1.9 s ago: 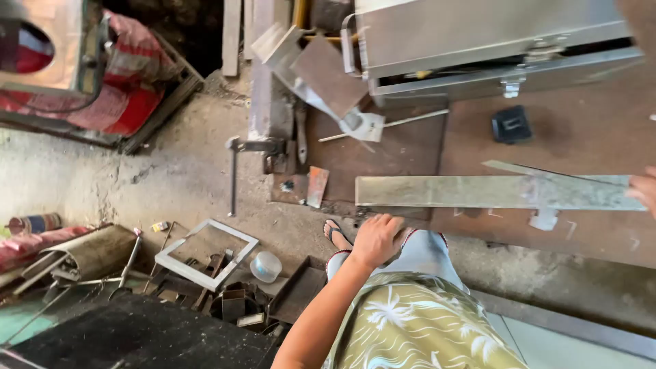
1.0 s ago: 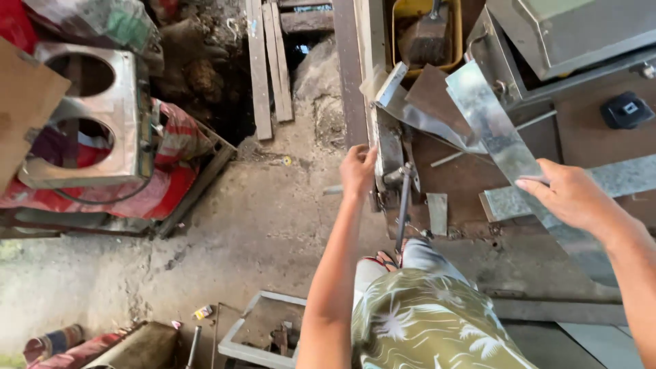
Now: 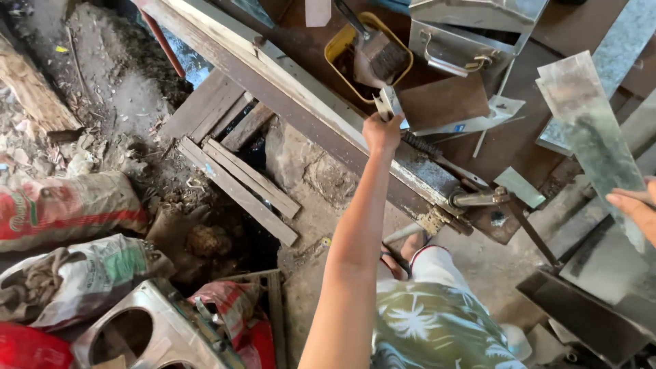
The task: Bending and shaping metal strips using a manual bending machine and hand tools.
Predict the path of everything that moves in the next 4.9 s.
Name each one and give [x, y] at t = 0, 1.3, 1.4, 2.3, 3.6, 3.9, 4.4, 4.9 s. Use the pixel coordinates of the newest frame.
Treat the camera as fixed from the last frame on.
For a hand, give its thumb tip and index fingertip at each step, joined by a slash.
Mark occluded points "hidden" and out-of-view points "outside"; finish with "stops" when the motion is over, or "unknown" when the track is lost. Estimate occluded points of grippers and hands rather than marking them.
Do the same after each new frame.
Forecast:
shiny metal strip: [613, 164] [407, 63] [401, 55] [331, 141] [365, 164] [362, 164] [354, 156] [356, 155]
shiny metal strip: [605, 168] [425, 98] [428, 93] [416, 94] stops
left hand: [400, 114]/[393, 116] [326, 116]/[325, 118] [322, 117]/[321, 121] [257, 102]/[263, 103] [293, 108]/[295, 120] [288, 107]/[296, 119] [283, 104]/[290, 114] [283, 105]/[288, 116]
right hand: [612, 197]/[617, 200] [408, 74]/[417, 74] [404, 66]/[414, 71] [314, 137]/[321, 121] [418, 213]/[414, 218] [417, 216]/[413, 223] [418, 214]/[416, 219] [421, 209]/[419, 213]

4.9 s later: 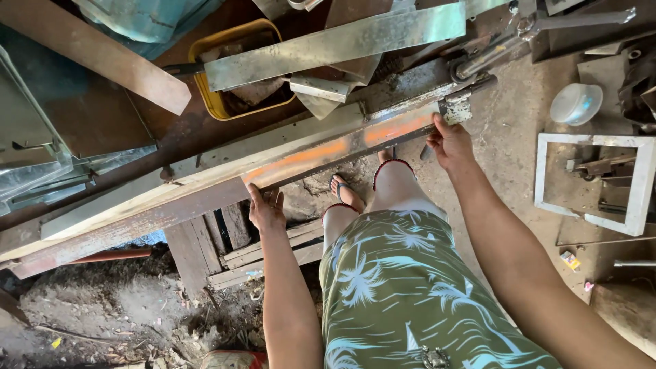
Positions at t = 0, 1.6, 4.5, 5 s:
left hand: [249, 187]/[261, 187] [252, 188]/[264, 185] [304, 146]/[241, 166] [303, 151]/[240, 170]

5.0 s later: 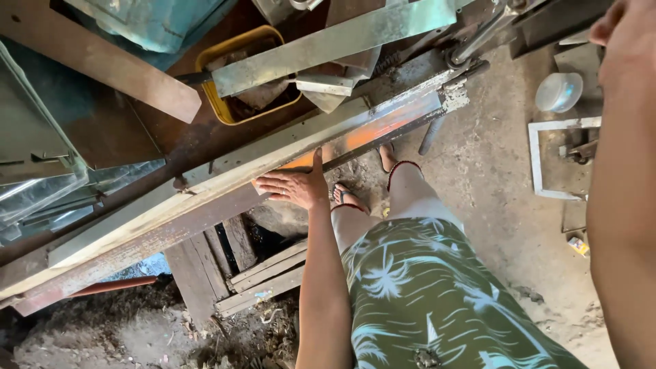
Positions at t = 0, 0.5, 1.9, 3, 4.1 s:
steel clamp crank handle: hidden [525, 9] [520, 28] outside outside
hinged bending leaf with handles: [241, 199] [241, 199] [241, 199] [241, 199] [263, 188]
left hand: [321, 151]/[261, 175] [322, 160]/[263, 183] [322, 160]/[265, 181] [326, 157]/[267, 181] [326, 178]/[265, 177]
right hand: [617, 30]/[634, 4] [532, 18]/[553, 10] [538, 31]/[523, 44] [596, 24]/[569, 34] [433, 126]/[433, 115]

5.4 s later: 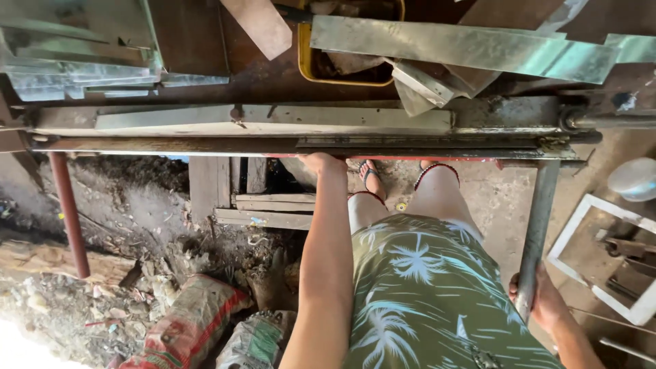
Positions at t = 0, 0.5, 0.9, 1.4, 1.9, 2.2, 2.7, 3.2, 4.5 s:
shiny metal strip: [415, 141] [415, 141] [415, 141] [415, 141] [416, 131] [417, 127] [419, 134] [320, 153] [278, 148]
hinged bending leaf with handles: [302, 154] [294, 142] [299, 160] [299, 151] [307, 148] [307, 148] [307, 148] [307, 148] [290, 157]
left hand: [295, 141]/[307, 124] [310, 140]/[322, 145] [309, 132]/[314, 138] [340, 155]/[328, 146] [369, 138]/[372, 139] [366, 136]/[370, 137] [377, 142]/[379, 139] [272, 171]/[284, 156] [277, 162]/[249, 143]
right hand: [538, 259]/[517, 276] [645, 274]/[616, 299] unknown

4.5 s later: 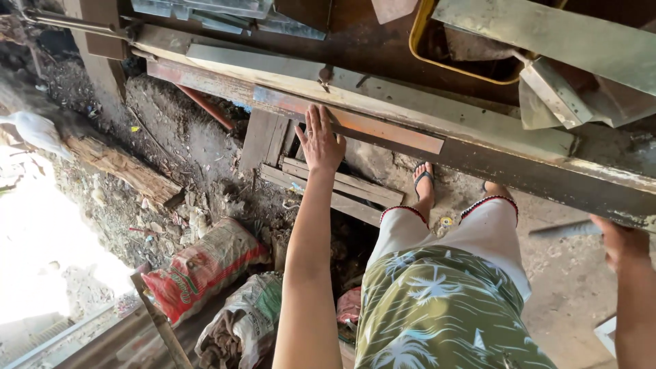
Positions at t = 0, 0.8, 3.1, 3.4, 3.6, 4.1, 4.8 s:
shiny metal strip: [346, 120] [346, 112] hidden [334, 121] [334, 121] [337, 122] [324, 127]
hinged bending leaf with handles: [359, 133] [345, 127] [326, 125] [318, 125] [329, 130] [361, 133] [361, 133]
left hand: [341, 135]/[319, 106] [323, 113]/[315, 107] [295, 115]/[324, 117] [291, 123]/[305, 131] [314, 117]/[314, 132] [340, 118]/[339, 131] [354, 170]/[353, 168]
right hand: [593, 209]/[609, 196] [642, 305]/[604, 322] unknown

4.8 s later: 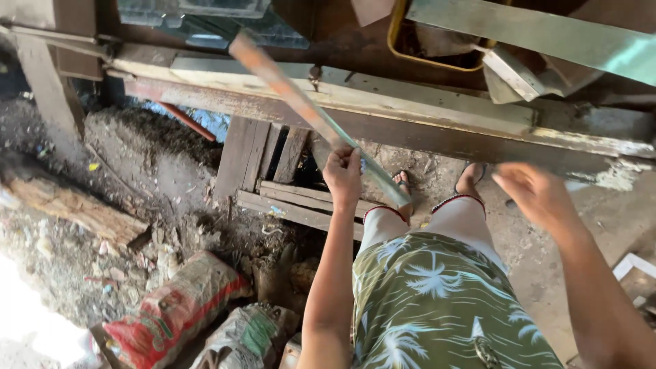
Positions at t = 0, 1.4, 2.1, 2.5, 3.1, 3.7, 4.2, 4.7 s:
shiny metal strip: [320, 121] [474, 148] [463, 144] [466, 142] [474, 147] [465, 144] [465, 148] [467, 150]
left hand: [357, 149]/[355, 149] [373, 132]/[362, 125] [370, 129]/[361, 121] [367, 128]/[359, 121] [367, 130]/[359, 123] [365, 128]/[357, 121] [365, 131]/[358, 123] [362, 133]/[355, 126]
right hand: [499, 181]/[503, 171] [585, 184]/[601, 184] [585, 164]/[595, 165] [585, 163]/[598, 165] [589, 168]/[602, 174] [592, 166]/[598, 171] [587, 170]/[598, 173] [586, 171]/[597, 176]

